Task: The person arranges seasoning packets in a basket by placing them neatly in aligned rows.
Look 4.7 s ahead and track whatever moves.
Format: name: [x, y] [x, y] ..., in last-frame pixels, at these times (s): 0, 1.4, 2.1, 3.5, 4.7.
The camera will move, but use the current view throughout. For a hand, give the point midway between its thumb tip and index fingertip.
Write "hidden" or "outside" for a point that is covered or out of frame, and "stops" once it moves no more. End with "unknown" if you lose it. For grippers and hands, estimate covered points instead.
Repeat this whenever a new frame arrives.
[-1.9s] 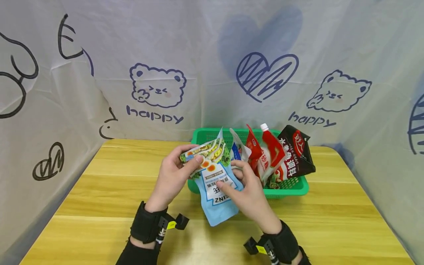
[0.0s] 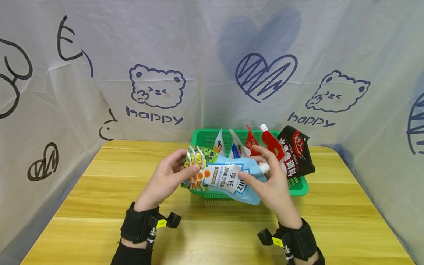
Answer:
light blue Heinz salad dressing pouch: [223, 175] [229, 178] [231, 168] [231, 174] [212, 200]
left hand: [199, 160] [208, 178] [210, 174] [210, 164] [209, 183]
right hand: [243, 159] [248, 165] [251, 158] [232, 171] [213, 197]

